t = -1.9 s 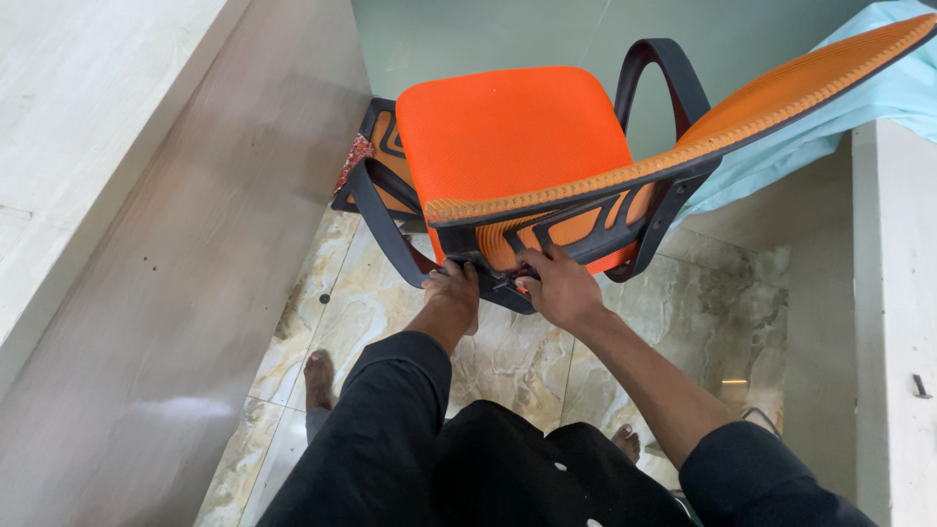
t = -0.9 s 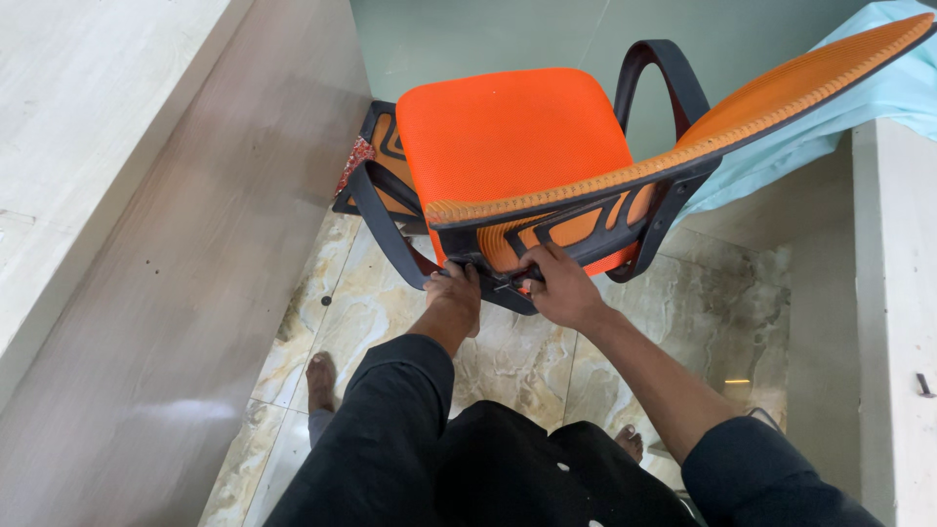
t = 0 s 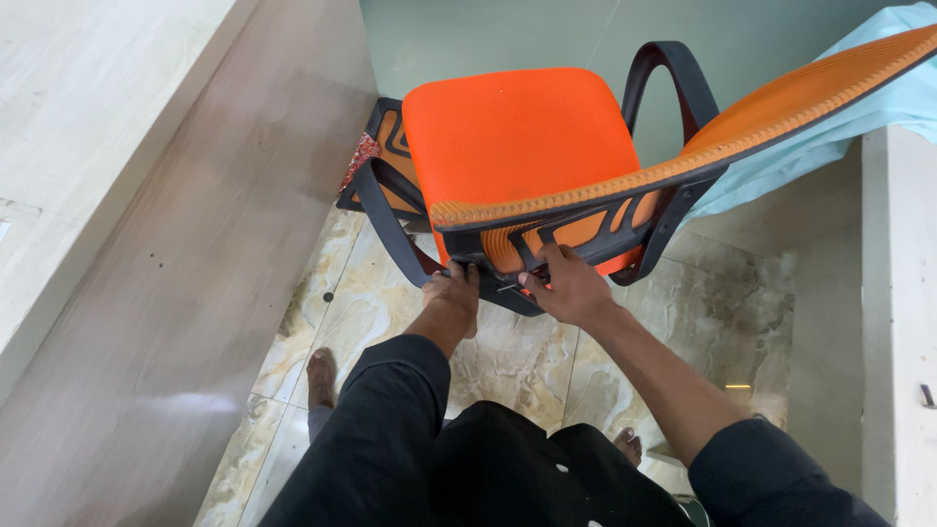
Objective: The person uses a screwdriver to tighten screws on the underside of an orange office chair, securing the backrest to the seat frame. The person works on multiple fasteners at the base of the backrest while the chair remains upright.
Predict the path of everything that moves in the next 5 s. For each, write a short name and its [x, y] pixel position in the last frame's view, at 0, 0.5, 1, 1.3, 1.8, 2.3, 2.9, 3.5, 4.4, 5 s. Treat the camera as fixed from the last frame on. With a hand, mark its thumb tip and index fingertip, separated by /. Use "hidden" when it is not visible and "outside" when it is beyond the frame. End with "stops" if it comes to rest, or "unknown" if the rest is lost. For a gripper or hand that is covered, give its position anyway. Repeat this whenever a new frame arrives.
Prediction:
left hand: [463, 330]/[470, 264] [465, 328]/[470, 262] [464, 329]/[473, 264] [464, 328]/[470, 262] [464, 325]/[472, 261] [462, 317]/[473, 260] [466, 319]/[470, 264] [467, 322]/[469, 265] [477, 297]/[472, 275] [477, 305]/[480, 282]
right hand: [526, 280]/[544, 257] [518, 268]/[543, 261] [528, 256]/[541, 260] [539, 281]/[535, 269] [541, 293]/[530, 270] [529, 286]/[524, 266] [534, 280]/[520, 266] [534, 280]/[529, 270] [522, 294]/[528, 271] [527, 285]/[527, 263]

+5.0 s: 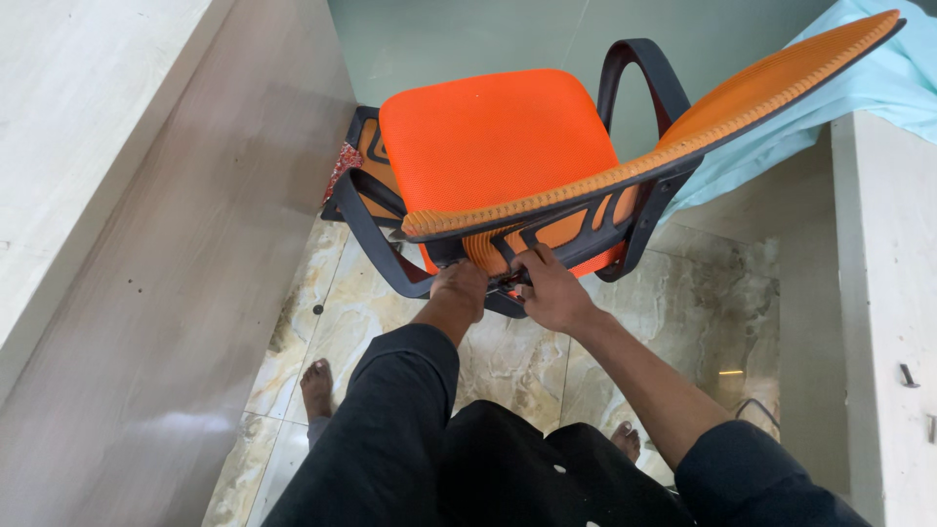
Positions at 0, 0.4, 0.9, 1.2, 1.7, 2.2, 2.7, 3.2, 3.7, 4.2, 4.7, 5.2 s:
right hand: [518, 285]/[516, 264] [509, 275]/[514, 254] [513, 283]/[512, 257] [520, 272]/[534, 267] [520, 271]/[536, 268] [522, 267]/[535, 260] [518, 274]/[538, 263] [520, 284]/[530, 268] [527, 284]/[533, 269] [520, 295]/[522, 277] [523, 296]/[524, 279] [519, 296]/[516, 277]

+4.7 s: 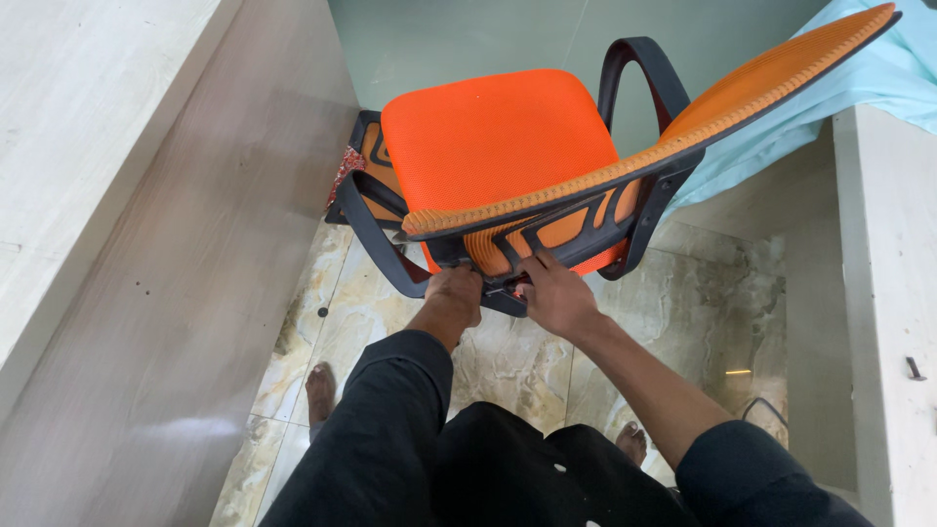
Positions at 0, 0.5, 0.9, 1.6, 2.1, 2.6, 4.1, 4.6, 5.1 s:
left hand: [469, 313]/[472, 286] [470, 312]/[471, 281] [470, 310]/[471, 283] [482, 304]/[485, 277] [507, 296]/[509, 282] [516, 293]/[512, 281] [517, 302]/[519, 282] [521, 295]/[516, 277] [519, 294]/[518, 278]
right hand: [523, 292]/[524, 275] [519, 292]/[516, 273] [532, 294]/[532, 264] [523, 290]/[529, 265] [514, 294]/[508, 278] [509, 288]/[499, 269] [524, 298]/[512, 277] [519, 286]/[510, 263] [521, 287]/[509, 264]

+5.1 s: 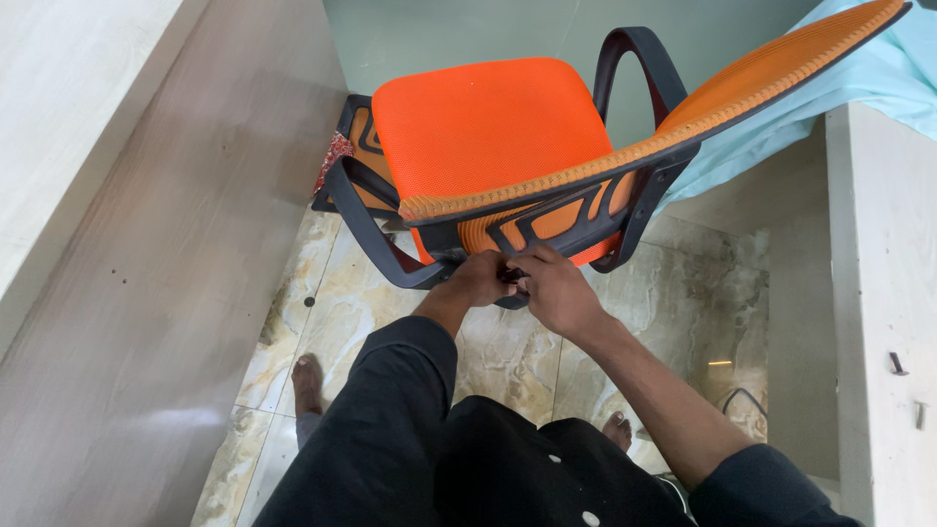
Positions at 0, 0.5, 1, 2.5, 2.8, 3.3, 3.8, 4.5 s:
right hand: [521, 284]/[508, 261] [513, 287]/[506, 268] [515, 290]/[513, 266] [500, 277]/[507, 261] [504, 277]/[503, 255] [510, 287]/[510, 262] [510, 280]/[507, 260] [507, 272]/[512, 244]

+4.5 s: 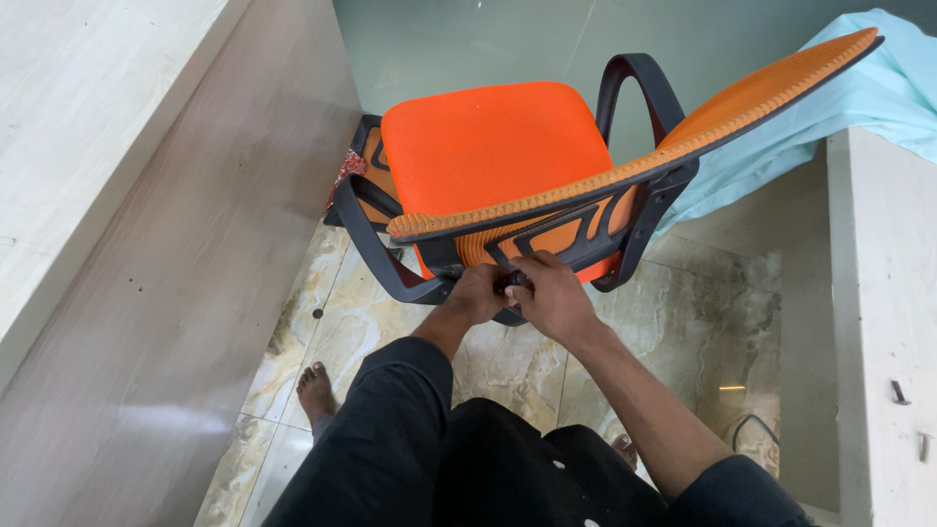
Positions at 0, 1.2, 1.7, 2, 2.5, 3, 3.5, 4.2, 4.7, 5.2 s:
right hand: [509, 291]/[513, 264] [506, 282]/[505, 261] [510, 285]/[502, 265] [504, 285]/[515, 272] [503, 288]/[519, 278] [504, 299]/[503, 270] [501, 296]/[501, 267] [511, 285]/[518, 280] [514, 285]/[523, 280] [516, 291]/[517, 269]

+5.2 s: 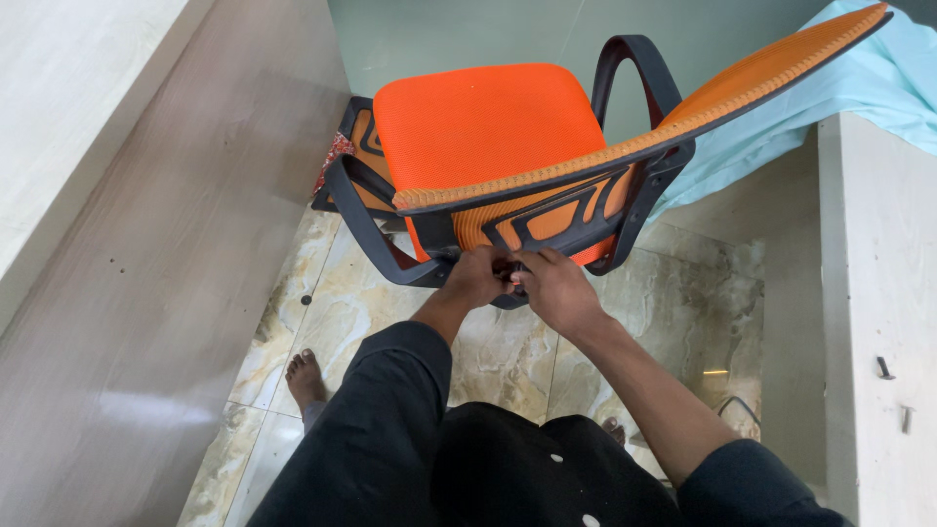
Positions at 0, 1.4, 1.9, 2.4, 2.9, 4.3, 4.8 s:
left hand: [512, 285]/[510, 262] [509, 288]/[510, 272] [512, 286]/[510, 268] [509, 289]/[505, 276] [511, 292]/[511, 276] [513, 297]/[507, 274] [514, 298]/[518, 280]
right hand: [514, 275]/[514, 253] [513, 277]/[515, 258] [504, 273]/[508, 257] [508, 267]/[518, 268] [523, 273]/[534, 272] [515, 282]/[508, 261] [521, 296]/[506, 275]

